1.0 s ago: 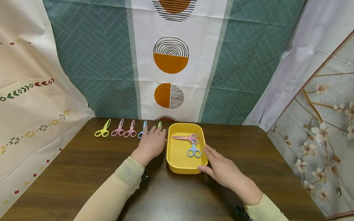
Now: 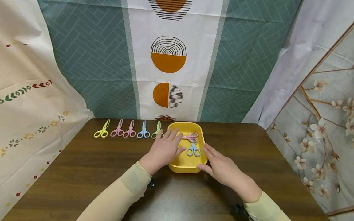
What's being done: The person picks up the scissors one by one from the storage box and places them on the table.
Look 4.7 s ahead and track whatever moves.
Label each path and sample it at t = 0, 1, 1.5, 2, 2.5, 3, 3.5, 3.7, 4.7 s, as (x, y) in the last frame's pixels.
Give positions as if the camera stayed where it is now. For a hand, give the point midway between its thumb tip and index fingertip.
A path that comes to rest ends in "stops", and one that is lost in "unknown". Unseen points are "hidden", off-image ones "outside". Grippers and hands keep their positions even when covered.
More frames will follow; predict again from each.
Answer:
pink craft scissors: (187, 138) (187, 138) (187, 138) (187, 138) (187, 138) (190, 144) (188, 145) (188, 145) (186, 143)
left hand: (182, 142) (192, 144) (195, 148) (196, 149) (194, 149) (193, 150) (194, 151) (192, 151) (186, 150)

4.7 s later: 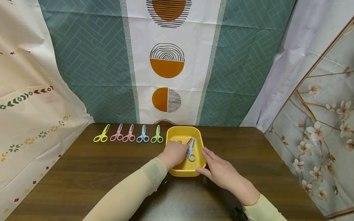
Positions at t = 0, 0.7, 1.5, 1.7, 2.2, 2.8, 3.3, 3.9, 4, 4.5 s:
pink craft scissors: (185, 147) (184, 147) (185, 147) (187, 148) (185, 143) (178, 139) (172, 141) (162, 144) (160, 144) (153, 148)
left hand: (185, 153) (186, 150) (186, 151) (188, 150) (185, 149) (178, 148) (172, 150) (162, 153) (160, 153) (151, 157)

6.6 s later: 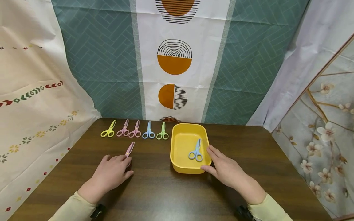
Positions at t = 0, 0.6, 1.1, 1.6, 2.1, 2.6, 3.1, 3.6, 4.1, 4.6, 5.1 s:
pink craft scissors: (127, 154) (124, 154) (117, 153) (109, 152) (102, 152) (99, 151) (99, 151) (99, 150) (99, 151) stops
left hand: (129, 168) (127, 168) (120, 165) (111, 164) (105, 164) (102, 163) (102, 162) (106, 153) (119, 150) (137, 145) (151, 144)

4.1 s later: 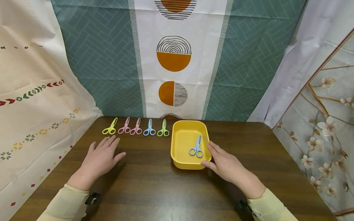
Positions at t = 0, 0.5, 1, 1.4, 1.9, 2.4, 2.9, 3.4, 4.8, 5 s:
left hand: (120, 147) (137, 142) (151, 141) (161, 141) (174, 143) (182, 145) (190, 146) (193, 148) (196, 156) (194, 153)

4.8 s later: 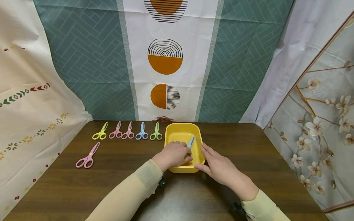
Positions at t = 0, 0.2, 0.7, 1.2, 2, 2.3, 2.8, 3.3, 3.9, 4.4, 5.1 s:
blue craft scissors: (188, 148) (187, 147) (187, 147) (186, 147) (187, 146) (187, 143) (184, 139) (177, 139) (163, 142) (152, 145) (142, 153)
left hand: (189, 158) (187, 156) (186, 153) (186, 150) (186, 151) (186, 148) (183, 147) (179, 148) (165, 151) (153, 154) (145, 162)

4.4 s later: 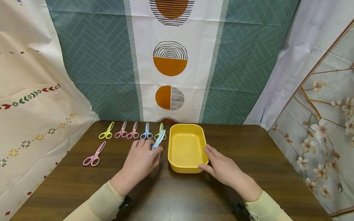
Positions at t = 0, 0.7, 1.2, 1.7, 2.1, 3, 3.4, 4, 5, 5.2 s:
blue craft scissors: (157, 144) (147, 152) (143, 156) (140, 155) (139, 155) (139, 156) (135, 155) (126, 154) (116, 153) (115, 153)
left hand: (158, 153) (149, 161) (144, 162) (141, 163) (141, 165) (142, 169) (139, 168) (130, 166) (120, 164) (119, 164)

